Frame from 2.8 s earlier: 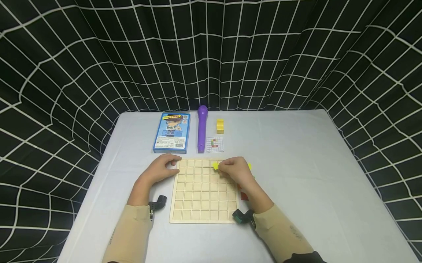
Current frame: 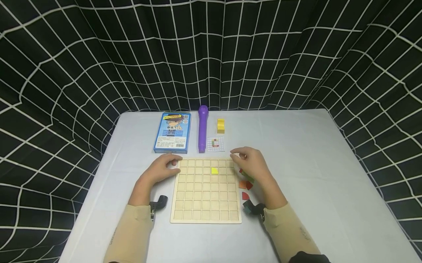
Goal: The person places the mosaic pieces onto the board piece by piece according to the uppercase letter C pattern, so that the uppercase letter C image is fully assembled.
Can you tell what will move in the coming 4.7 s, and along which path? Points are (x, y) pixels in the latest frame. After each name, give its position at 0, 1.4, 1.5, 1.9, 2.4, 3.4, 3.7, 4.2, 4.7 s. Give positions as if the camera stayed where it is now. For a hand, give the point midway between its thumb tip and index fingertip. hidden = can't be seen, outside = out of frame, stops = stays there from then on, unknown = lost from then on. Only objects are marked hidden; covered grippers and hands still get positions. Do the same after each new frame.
red square tile: hidden (241, 160) (238, 158) (223, 159) (209, 167) (207, 171) stops
right hand: (236, 155) (243, 162) (241, 160) (225, 160) (210, 168) (218, 164) (233, 157) (258, 164) (255, 167)

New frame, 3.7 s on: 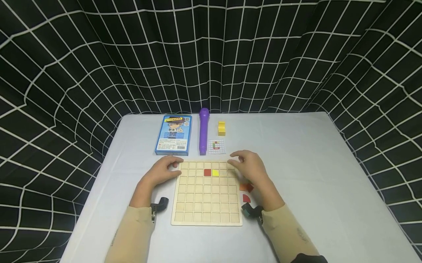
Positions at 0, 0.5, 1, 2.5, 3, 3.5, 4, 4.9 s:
yellow quarter-circle tile: (251, 168) (251, 168) (249, 167) (222, 159) (201, 168) (200, 173) stops
right hand: (234, 159) (259, 166) (255, 169) (228, 160) (207, 169) (206, 173) (206, 172) (236, 167)

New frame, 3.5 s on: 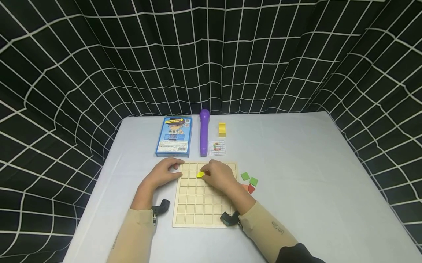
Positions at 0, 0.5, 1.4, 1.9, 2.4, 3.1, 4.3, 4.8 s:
green square tile: (245, 176) (245, 176) (245, 176) (244, 176) (243, 173) (242, 166) (202, 176) (200, 181)
right hand: (206, 175) (206, 173) (237, 168) (251, 177) (250, 173) (248, 167) (208, 178) (205, 182)

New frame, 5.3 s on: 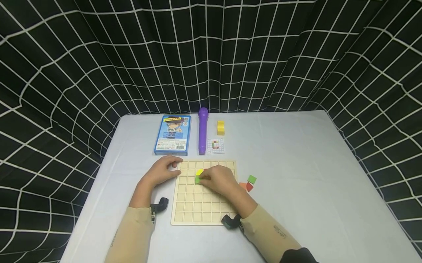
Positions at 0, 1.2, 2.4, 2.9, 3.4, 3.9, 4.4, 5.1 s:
green square tile: (252, 179) hidden (245, 172) (225, 175) (205, 184) (199, 188) stops
right hand: (203, 181) (244, 178) (252, 174) (231, 177) (211, 186) (204, 189) (208, 192) (241, 184)

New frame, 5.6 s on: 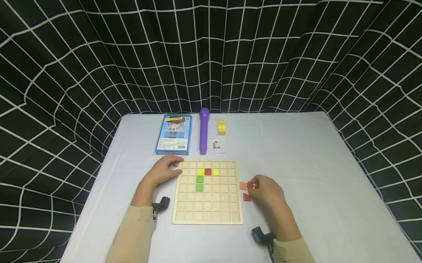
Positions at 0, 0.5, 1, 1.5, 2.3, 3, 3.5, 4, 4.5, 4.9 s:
red quarter-circle tile: (251, 186) (257, 187) (262, 189) (255, 187) (223, 181) (199, 198) stops
right hand: (256, 188) (258, 187) (270, 187) (263, 188) (228, 183) (205, 199) (204, 200) (227, 189) (246, 186) (248, 187)

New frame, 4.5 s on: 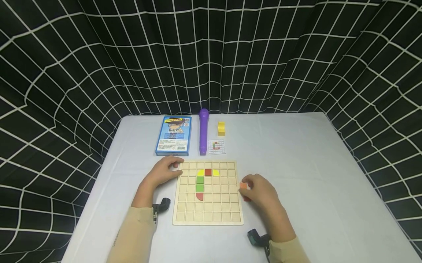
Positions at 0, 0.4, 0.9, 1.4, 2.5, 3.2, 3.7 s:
orange square tile: (243, 186) (243, 185) (238, 181) (216, 192) (208, 197) stops
right hand: (246, 186) (248, 187) (241, 183) (220, 194) (224, 193) (251, 201) (246, 196)

